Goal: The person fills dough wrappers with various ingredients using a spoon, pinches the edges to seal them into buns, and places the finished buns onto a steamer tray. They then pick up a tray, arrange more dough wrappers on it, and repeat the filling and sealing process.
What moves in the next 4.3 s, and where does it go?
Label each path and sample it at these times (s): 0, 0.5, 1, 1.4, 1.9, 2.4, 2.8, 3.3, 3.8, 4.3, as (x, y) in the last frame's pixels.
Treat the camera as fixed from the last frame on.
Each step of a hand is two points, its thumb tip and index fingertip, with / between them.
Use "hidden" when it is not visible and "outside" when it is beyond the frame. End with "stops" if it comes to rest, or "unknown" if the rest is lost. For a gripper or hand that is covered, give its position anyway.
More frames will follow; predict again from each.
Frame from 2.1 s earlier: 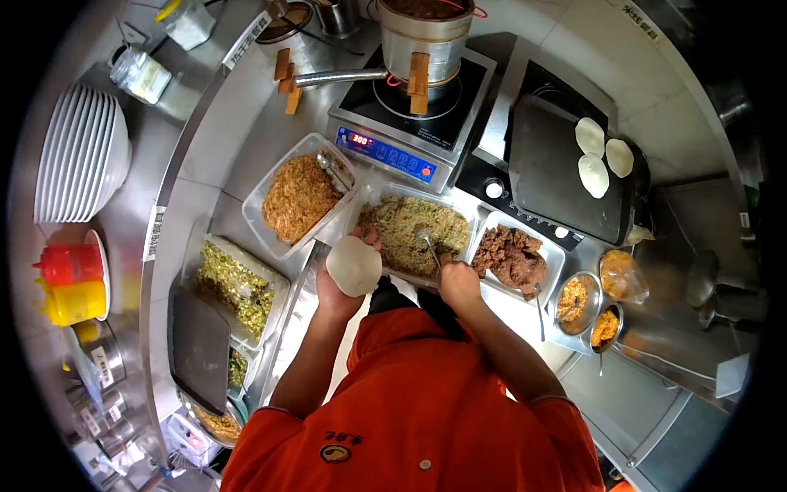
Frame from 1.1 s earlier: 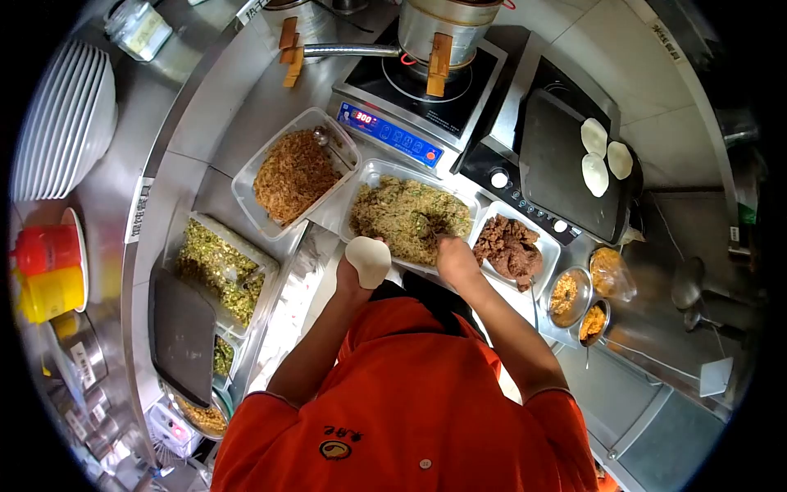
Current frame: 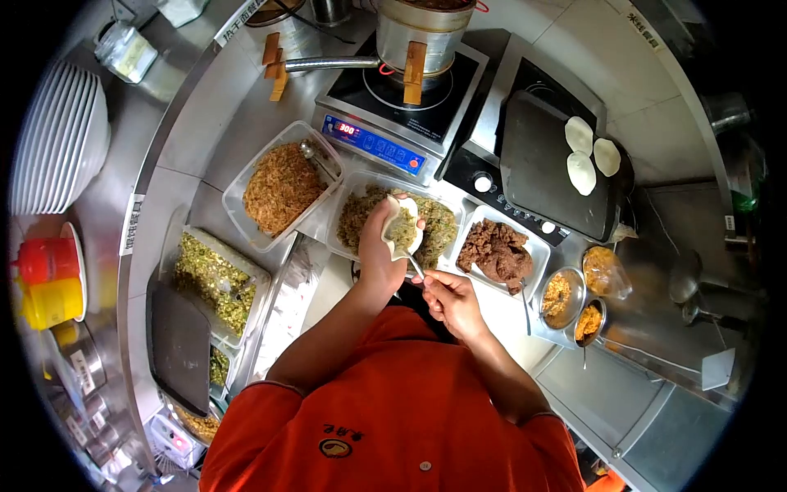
dough wrapper for green-filled bun: (401, 228) (391, 236) (395, 228) (391, 231) (363, 231) (348, 235) (380, 226) (392, 234) (386, 245) (375, 241)
slim metal spoon: (411, 258) (412, 264) (408, 272) (408, 273) (429, 219) (428, 247) (426, 240) (411, 264) (403, 279) (407, 263)
left hand: (382, 201)/(404, 196) (376, 208)/(394, 206) (370, 199)/(396, 204) (377, 206)/(395, 205) (348, 215)/(363, 205) (330, 215)/(348, 205) (368, 207)/(386, 199) (372, 204)/(391, 201) (373, 216)/(388, 216) (360, 218)/(377, 214)
right hand: (431, 276)/(418, 275) (430, 277)/(418, 282) (436, 269)/(423, 274) (438, 275)/(424, 281) (450, 240)/(442, 239) (439, 254)/(434, 256) (444, 267)/(436, 259) (428, 278)/(416, 281) (427, 285)/(415, 294) (427, 274)/(411, 276)

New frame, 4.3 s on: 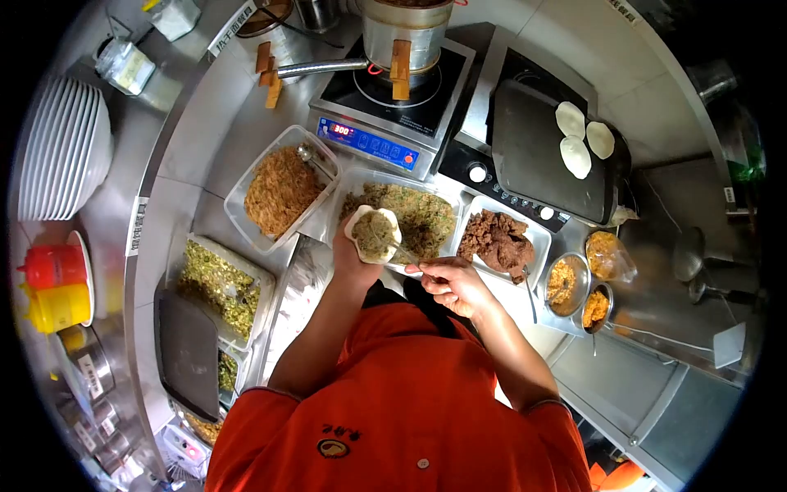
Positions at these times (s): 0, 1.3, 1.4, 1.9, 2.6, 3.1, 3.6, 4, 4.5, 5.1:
dough wrapper for green-filled bun: (373, 234) (382, 278) (385, 280) (377, 279) (372, 278) (370, 273) (370, 272) (365, 268) (369, 263) (368, 277)
slim metal spoon: (405, 252) (419, 233) stops
left hand: (356, 212)/(373, 207) (396, 270)/(393, 256) (399, 265)/(397, 252) (379, 250)/(396, 253) (389, 268)/(394, 250) (367, 242)/(384, 252) (359, 231)/(378, 248) (358, 232)/(376, 252) (366, 256)/(372, 240) (353, 241)/(375, 252)
right hand: (425, 262)/(410, 265) (407, 270)/(407, 260) (406, 274)/(409, 266) (404, 274)/(405, 265) (391, 279)/(393, 274) (395, 268)/(395, 261) (390, 269)/(389, 262) (386, 265)/(383, 257) (379, 258)/(379, 252) (384, 271)/(383, 265)

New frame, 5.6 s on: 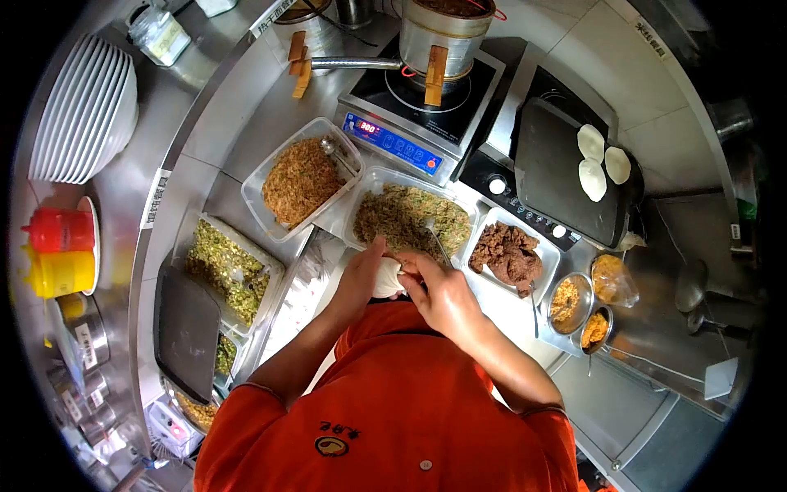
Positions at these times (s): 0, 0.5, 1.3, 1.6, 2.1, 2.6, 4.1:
dough wrapper for green-filled bun: (387, 278) (392, 283) (403, 292) (402, 292) (400, 306) (345, 278) (405, 245)
left hand: (378, 236)/(397, 259) (381, 239)/(397, 258) (397, 251)/(408, 270) (396, 254)/(409, 273) (399, 267)/(410, 284) (316, 247)/(337, 255) (390, 202)/(429, 216)
right hand: (407, 274)/(406, 269) (408, 277)/(408, 271) (415, 289)/(413, 282) (415, 291)/(411, 282) (417, 308)/(407, 288) (397, 229)/(397, 222) (455, 259)/(465, 222)

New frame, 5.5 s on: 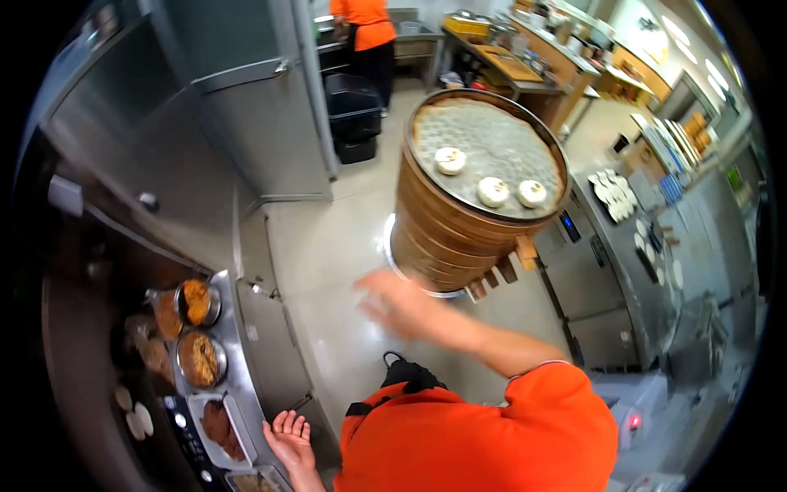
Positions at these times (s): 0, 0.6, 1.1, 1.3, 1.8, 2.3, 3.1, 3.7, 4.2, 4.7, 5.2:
dough wrapper for orange-filled bun: (144, 419) (144, 419) (144, 419) (145, 415) outside (222, 484) (207, 382) (199, 394) (173, 363) (161, 369) (160, 371)
metal serving spoon: (197, 373) (197, 373) (197, 373) (197, 373) (197, 373) (197, 373) (200, 343) (201, 355) (164, 355) (169, 366) (164, 363)
left hand: (263, 419)/(283, 412) outside outside outside outside (212, 486)/(206, 471) (199, 378)/(202, 373) (189, 398)/(189, 387) (170, 367)/(166, 358) (158, 379)/(154, 365) (157, 380)/(152, 366)
right hand: (368, 302)/(363, 282) outside/(211, 489) (140, 412)/(131, 392) (144, 409)/(139, 398) outside (203, 379)/(208, 368) (201, 341)/(207, 339) (201, 349)/(206, 355) (172, 346)/(166, 346) (175, 356)/(177, 363) (167, 352)/(170, 360)

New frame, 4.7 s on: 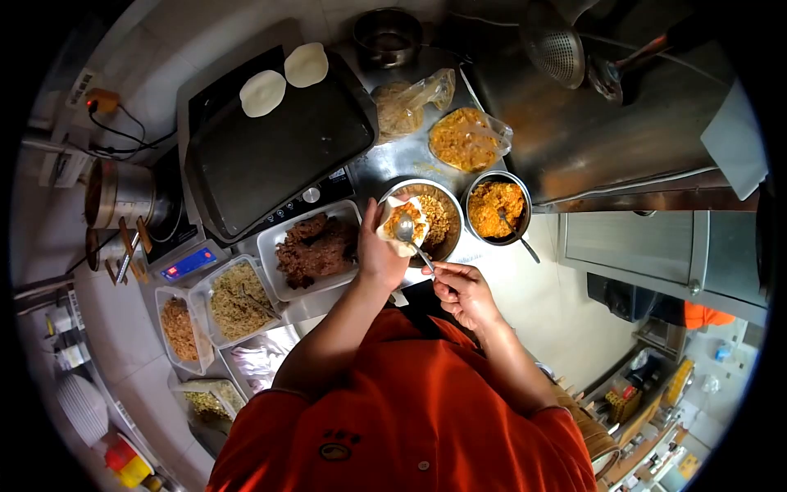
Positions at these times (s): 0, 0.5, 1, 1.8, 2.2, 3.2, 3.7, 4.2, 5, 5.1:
dough wrapper for orange-filled bun: (402, 225) (397, 220) (393, 225) (366, 230) (397, 226) (380, 228) (361, 237) (384, 228) (395, 232) (389, 234)
metal serving spoon: (414, 245) (417, 236) (412, 250) (434, 237) (415, 228) (415, 256) (422, 244) (409, 237) (408, 259) (422, 267)
left hand: (375, 200)/(401, 194) (372, 198)/(396, 187) (368, 199)/(391, 193) (344, 208)/(363, 201) (381, 203)/(401, 194) (350, 209)/(376, 202) (339, 218)/(357, 210) (363, 206)/(383, 197) (377, 206)/(403, 203) (370, 209)/(394, 204)
right hand: (439, 269)/(427, 270) (444, 258)/(430, 258) (446, 268)/(428, 271) (448, 250)/(438, 250) (442, 263)/(439, 246) (443, 275)/(429, 277) (431, 245)/(430, 246) (438, 268)/(432, 255) (440, 276)/(428, 280) (447, 280)/(433, 285)

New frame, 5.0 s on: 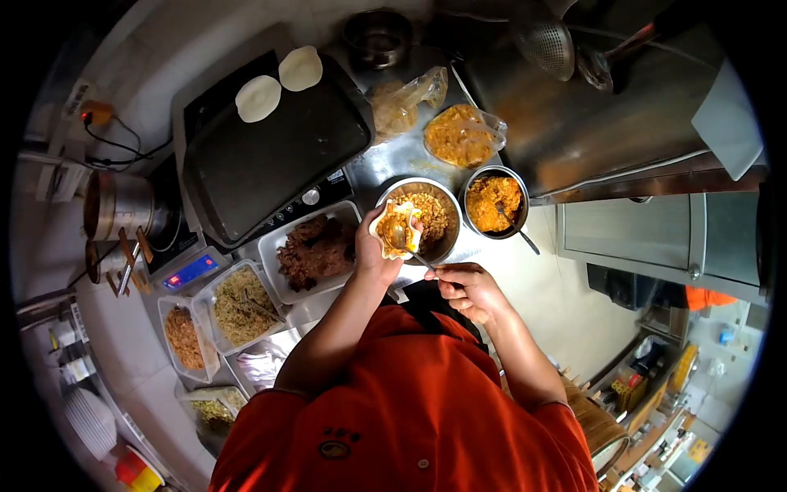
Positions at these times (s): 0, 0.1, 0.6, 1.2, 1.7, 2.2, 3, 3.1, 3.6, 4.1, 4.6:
dough wrapper for orange-filled bun: (396, 229) (390, 232) (382, 247) (383, 267) (383, 280) (378, 288) (376, 291) (374, 290) (372, 291) (369, 285) (367, 283)
metal serving spoon: (412, 252) (427, 259) (419, 245) stops
left hand: (378, 204)/(403, 200) (370, 207)/(394, 202) (361, 227)/(385, 217) (361, 242)/(385, 236) (371, 249)/(389, 250) (367, 257)/(388, 262) (369, 258)/(388, 267) (366, 257)/(385, 267) (369, 259)/(384, 264) (363, 253)/(378, 264) (356, 249)/(373, 257)
right hand: (443, 270)/(431, 275) (449, 274)/(436, 279) (414, 249)/(411, 241) (414, 262)/(417, 241) (406, 269)/(410, 265) (404, 283)/(403, 274) (401, 287)/(400, 279) (401, 289)/(400, 279) (391, 284)/(388, 275) (390, 290)/(389, 284) (388, 283)/(384, 276)

